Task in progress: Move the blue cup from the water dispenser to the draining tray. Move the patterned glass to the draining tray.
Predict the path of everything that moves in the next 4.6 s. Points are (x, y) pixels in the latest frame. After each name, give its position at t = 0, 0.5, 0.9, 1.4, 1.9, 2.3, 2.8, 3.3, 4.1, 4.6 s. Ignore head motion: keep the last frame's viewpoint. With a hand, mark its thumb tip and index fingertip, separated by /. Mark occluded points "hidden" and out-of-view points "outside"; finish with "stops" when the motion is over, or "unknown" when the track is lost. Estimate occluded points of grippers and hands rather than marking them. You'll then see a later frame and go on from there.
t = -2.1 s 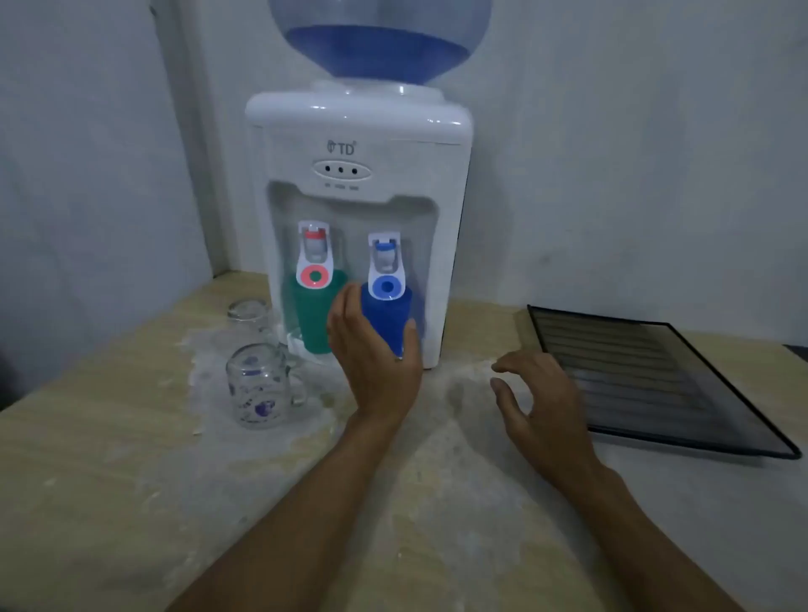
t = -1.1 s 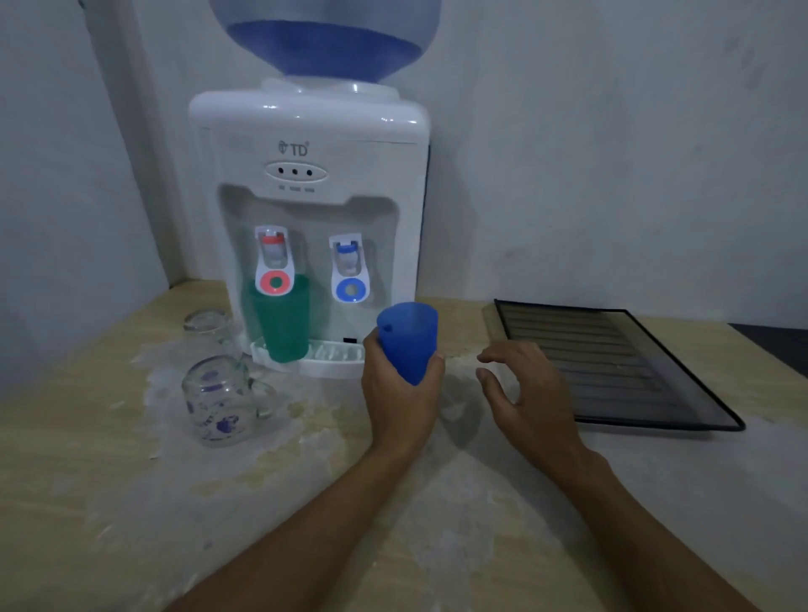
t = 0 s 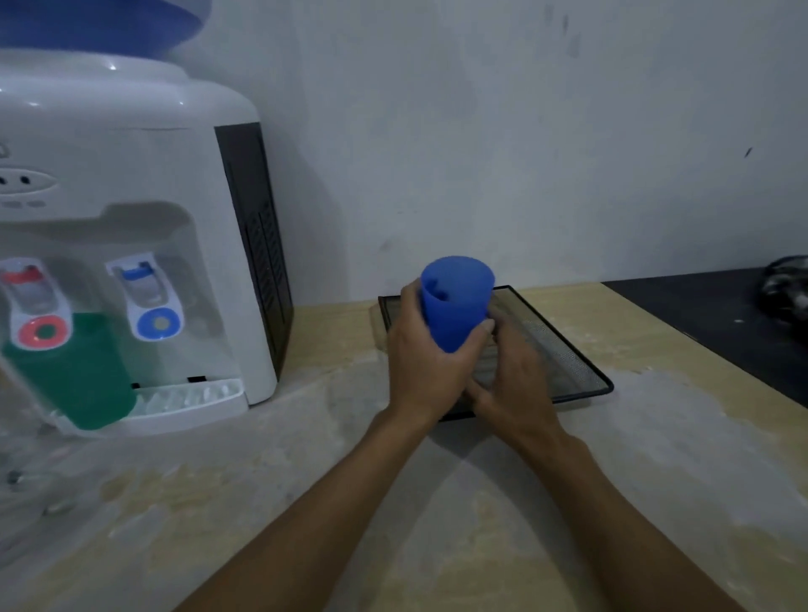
blue plastic cup: (456, 302) (476, 310) (506, 297) (496, 260) (469, 283) (469, 284) (475, 281) stops
left hand: (493, 317)/(442, 276) (409, 301)/(406, 302) (416, 332)/(393, 326) (405, 324)/(388, 320) (402, 319)/(387, 317) (402, 319)/(387, 316) (397, 319)/(383, 318) (398, 325)/(384, 327) (353, 437)/(347, 417) (111, 526)/(81, 468)
right hand: (449, 369)/(472, 309) (458, 346)/(500, 298) (489, 320)/(529, 295) (487, 275)/(526, 253) (458, 281)/(483, 250) (458, 288)/(480, 251) (442, 280)/(496, 242) (415, 375)/(427, 351) (370, 429)/(380, 399) (187, 487)/(186, 458)

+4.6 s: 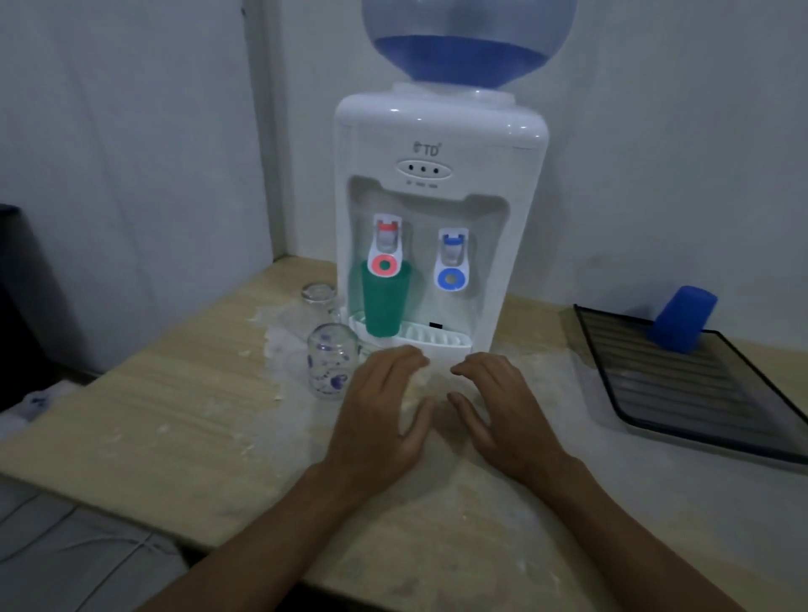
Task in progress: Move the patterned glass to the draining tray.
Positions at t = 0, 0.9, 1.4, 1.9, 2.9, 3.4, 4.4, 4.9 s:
patterned glass mug: (333, 360) (330, 354) (350, 353) (543, 371) (701, 345) (703, 351) (617, 308) (608, 306)
left hand: (429, 398)/(420, 357) (360, 365)/(326, 343) (397, 369)/(357, 333) (599, 402)/(573, 337) (566, 319)/(565, 335) (599, 344)/(586, 346) (595, 335)/(584, 344) (594, 336)/(586, 343)
right hand: (458, 395)/(456, 376) (474, 413)/(468, 392) (554, 378)/(557, 353) (584, 367)/(576, 338) (735, 328)/(724, 331) (717, 331)/(721, 328) (605, 303)/(625, 290) (596, 302)/(615, 287)

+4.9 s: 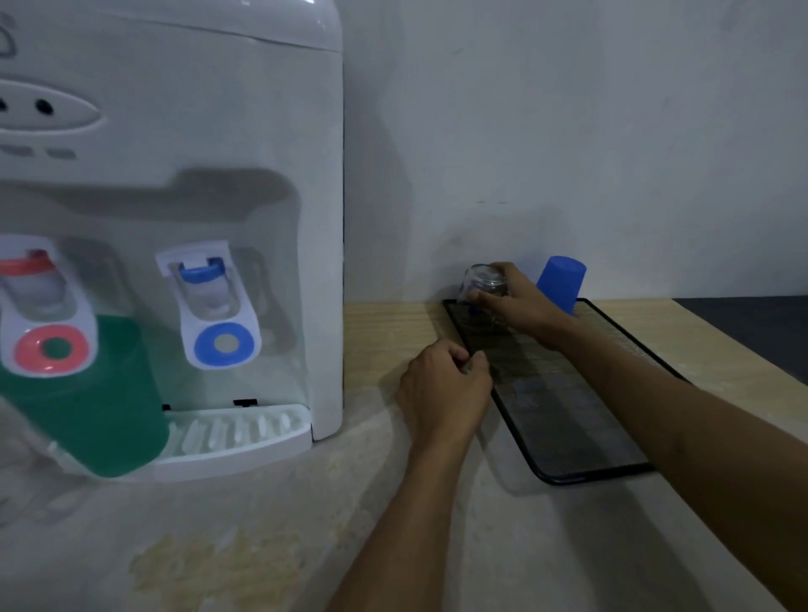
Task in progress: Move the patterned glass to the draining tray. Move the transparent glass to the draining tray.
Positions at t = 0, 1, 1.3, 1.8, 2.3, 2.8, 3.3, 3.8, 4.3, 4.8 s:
left hand: (478, 348)/(469, 358) (478, 355)/(475, 371) (481, 371)/(474, 379) (497, 461)/(462, 432) (493, 534)/(453, 482) (430, 594)/(419, 538) outside (60, 423)/outside (29, 439)/outside outside
right hand: (468, 295)/(483, 269) (529, 464)/(537, 411) (523, 466)/(525, 422) (524, 506)/(534, 456) (516, 581)/(518, 528) (443, 597)/(434, 542) (269, 560)/(258, 528) (292, 546)/(283, 528) (292, 545)/(291, 518) (309, 558)/(302, 536)

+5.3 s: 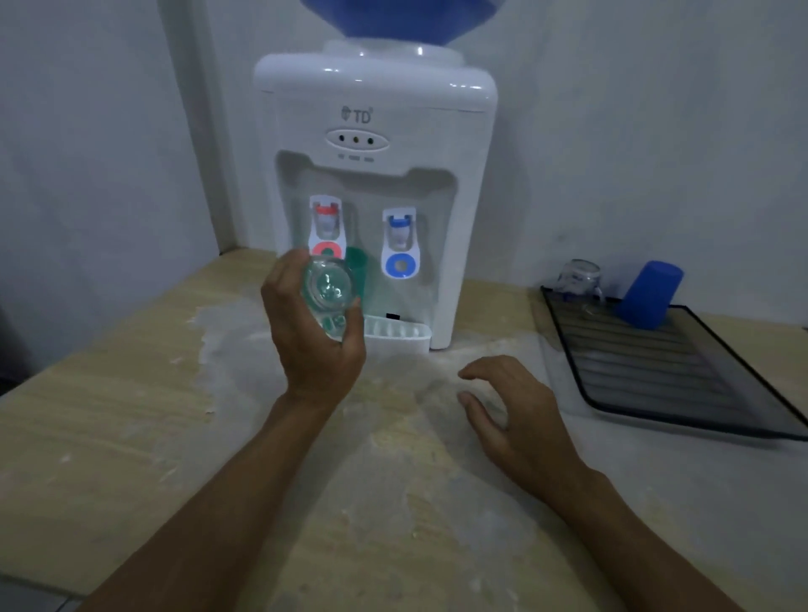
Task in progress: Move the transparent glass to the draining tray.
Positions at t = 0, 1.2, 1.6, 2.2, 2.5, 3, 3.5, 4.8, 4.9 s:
plain transparent glass mug: (330, 293) (626, 294) (608, 318) (626, 292) (649, 310) (637, 326) (613, 315) (589, 314) (589, 314)
left hand: (348, 297)/(302, 257) (652, 304)/(595, 270) (640, 326)/(586, 270) (643, 278)/(586, 255) (531, 291)/(519, 298) (529, 316)/(520, 318) stops
right hand: (466, 393)/(464, 379) (668, 310)/(621, 306) (658, 309)/(632, 312) (614, 322)/(654, 295) (638, 327)/(688, 302) (631, 348)/(650, 302) (650, 325)/(600, 307) (598, 320)/(579, 283) (599, 320)/(580, 284)

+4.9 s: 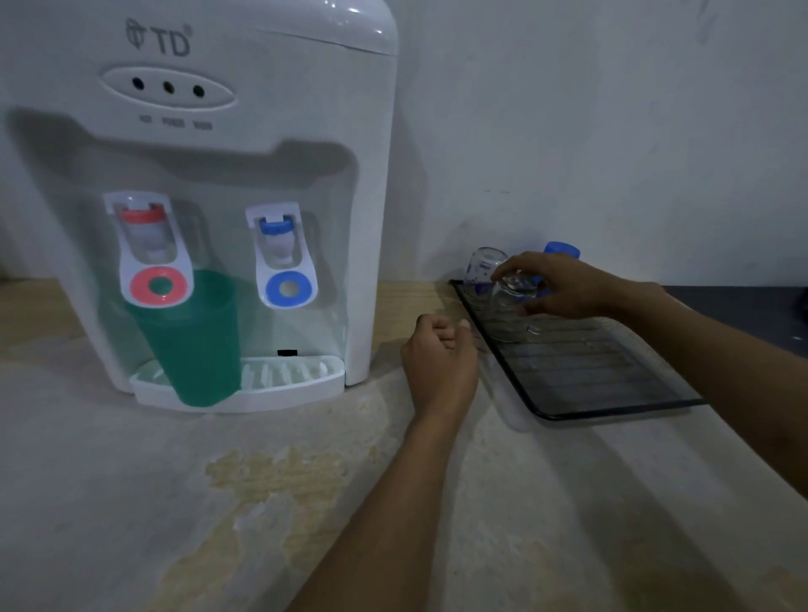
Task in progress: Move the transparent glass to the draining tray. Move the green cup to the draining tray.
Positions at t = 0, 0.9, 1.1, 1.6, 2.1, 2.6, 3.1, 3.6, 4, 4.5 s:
green plastic cup: (192, 341) (192, 341) (192, 341) (192, 341) (192, 341) (192, 341) (186, 339) (220, 375) (378, 397) (446, 333)
left hand: (459, 321)/(452, 326) (449, 326)/(447, 327) (455, 331)/(450, 330) (443, 390)/(443, 378) (175, 393)/(174, 402) (212, 347)/(134, 338) (243, 341)/(164, 318) (276, 364)/(190, 372) (442, 423)/(347, 366) (398, 385)/(434, 369)
right hand: (523, 313)/(498, 276) (500, 365)/(503, 319) (491, 442)/(488, 403) (488, 460)/(482, 441) (472, 463)/(468, 452) (327, 460)/(322, 447) (336, 446)/(337, 438) (368, 430)/(365, 410) (418, 454)/(414, 387) (475, 386)/(463, 344)

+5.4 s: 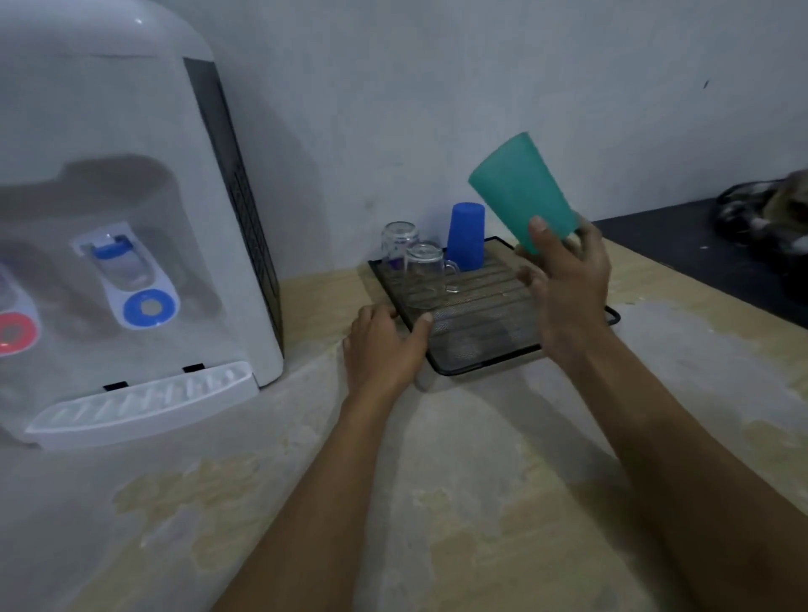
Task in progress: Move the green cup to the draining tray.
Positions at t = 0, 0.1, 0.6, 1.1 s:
green plastic cup: (523, 193) (512, 195) (485, 235) (489, 255)
left hand: (427, 313)/(401, 312) (423, 310)/(398, 310) (413, 305)/(393, 307) (412, 303)/(393, 306)
right hand: (537, 221)/(553, 214) (522, 223)/(555, 200) (497, 243)/(486, 199) (495, 260)/(483, 211)

